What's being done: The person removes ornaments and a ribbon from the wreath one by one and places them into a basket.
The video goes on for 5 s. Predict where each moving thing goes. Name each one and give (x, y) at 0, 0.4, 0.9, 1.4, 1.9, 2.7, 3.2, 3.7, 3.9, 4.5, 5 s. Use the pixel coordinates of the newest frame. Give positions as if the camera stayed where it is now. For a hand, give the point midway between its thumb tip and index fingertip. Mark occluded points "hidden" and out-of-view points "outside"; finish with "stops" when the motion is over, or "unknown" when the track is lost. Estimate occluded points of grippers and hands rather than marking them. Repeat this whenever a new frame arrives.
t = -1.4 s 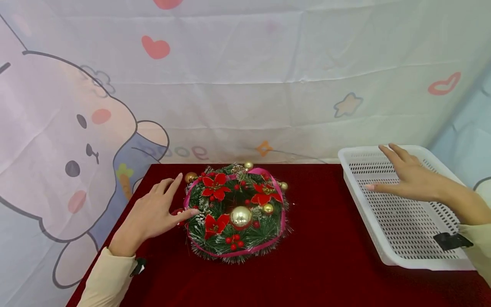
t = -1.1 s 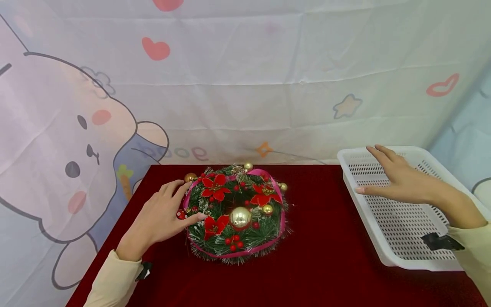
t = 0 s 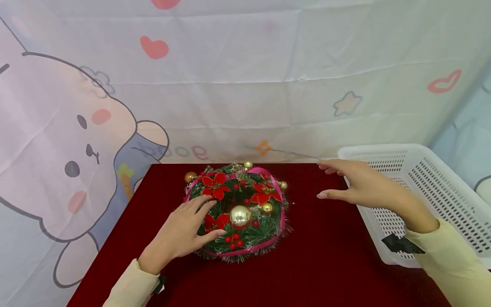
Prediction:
large gold ball ornament: (240, 216) (240, 216) (240, 216) (240, 216) (240, 216) (240, 218) (239, 216) (241, 217) (244, 217) (257, 223) (264, 228)
right hand: (311, 179) (296, 191) (279, 197) (263, 205) (247, 212) (235, 217) (236, 216) (237, 216) (239, 216) (251, 221) (258, 227)

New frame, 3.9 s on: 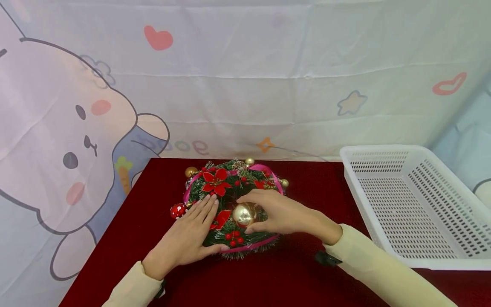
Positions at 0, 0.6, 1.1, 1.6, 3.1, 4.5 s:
large gold ball ornament: (245, 214) (258, 220) (265, 225) (265, 222) (259, 224) (259, 223)
right hand: (240, 213) (253, 218) (259, 224) (260, 219) (248, 226) (254, 221)

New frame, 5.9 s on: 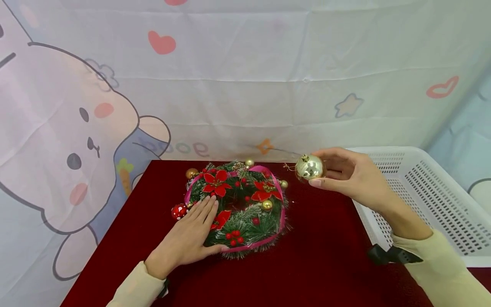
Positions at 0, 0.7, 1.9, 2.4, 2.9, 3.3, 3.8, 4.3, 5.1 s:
large gold ball ornament: (309, 168) (334, 156) (374, 143) (384, 150) (383, 156) (381, 164) (381, 176) (377, 179) (377, 182)
right hand: (306, 169) (329, 157) (366, 146) (374, 152) (374, 159) (374, 164) (374, 177) (370, 180) (371, 182)

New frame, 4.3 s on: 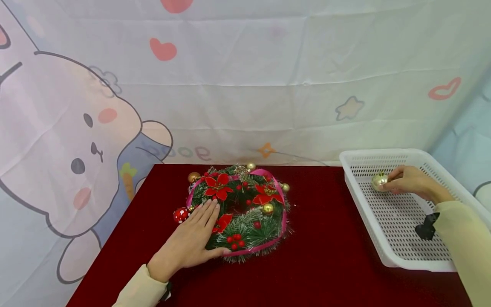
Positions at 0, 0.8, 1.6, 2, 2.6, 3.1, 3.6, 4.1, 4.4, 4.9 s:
right hand: (374, 183) (375, 185) (377, 172) (377, 165) (359, 158) (333, 165) (314, 175) (298, 182) (290, 187) (280, 196)

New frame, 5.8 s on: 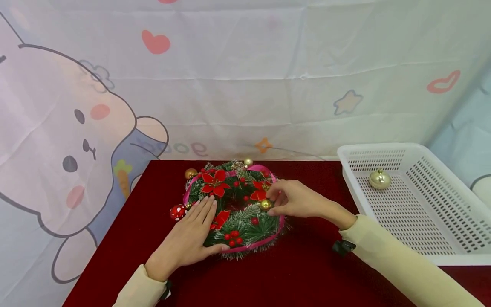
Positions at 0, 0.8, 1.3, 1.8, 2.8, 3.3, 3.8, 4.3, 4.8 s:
small gold ball ornament: (265, 205) (265, 205) (264, 202) (263, 196) (253, 192) (254, 187) (253, 185) hidden hidden
right hand: (265, 205) (261, 205) (260, 203) (259, 198) (248, 192) (248, 187) (247, 186) (243, 185) (241, 186)

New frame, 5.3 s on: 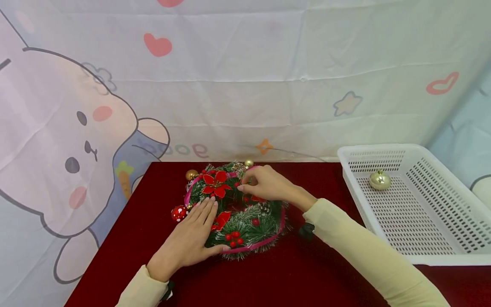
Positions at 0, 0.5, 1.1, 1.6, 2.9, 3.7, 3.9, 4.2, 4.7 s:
small gold ball ornament: hidden hidden (250, 170) (269, 170) (337, 149) (367, 148) (374, 149) (385, 150) (396, 160)
right hand: (239, 188) (237, 185) (245, 174) (266, 169) (329, 151) (358, 151) (364, 151) (373, 154) (383, 162)

